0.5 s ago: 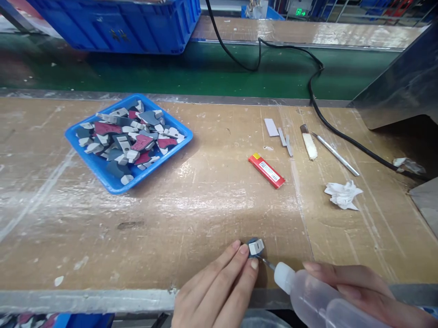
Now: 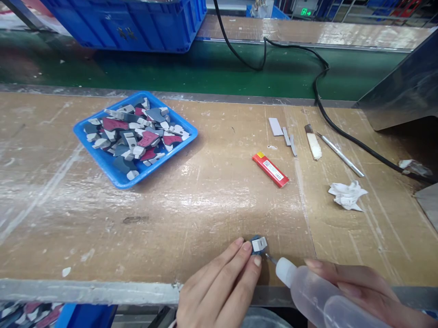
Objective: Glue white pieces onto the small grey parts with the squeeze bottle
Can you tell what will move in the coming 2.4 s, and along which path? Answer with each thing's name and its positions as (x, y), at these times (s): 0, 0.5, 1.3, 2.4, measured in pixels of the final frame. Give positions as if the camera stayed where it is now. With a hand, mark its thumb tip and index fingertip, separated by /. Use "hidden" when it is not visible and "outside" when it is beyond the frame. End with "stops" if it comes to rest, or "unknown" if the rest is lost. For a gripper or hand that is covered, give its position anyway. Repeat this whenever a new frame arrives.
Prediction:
translucent squeeze bottle: hidden (398, 307) (381, 315) (376, 315)
small grey part with white pieces: (258, 245) (259, 257) (265, 250) (262, 248)
left hand: (241, 291)/(260, 263) (248, 274)/(261, 273) (258, 263)/(263, 262) (253, 254)/(259, 266)

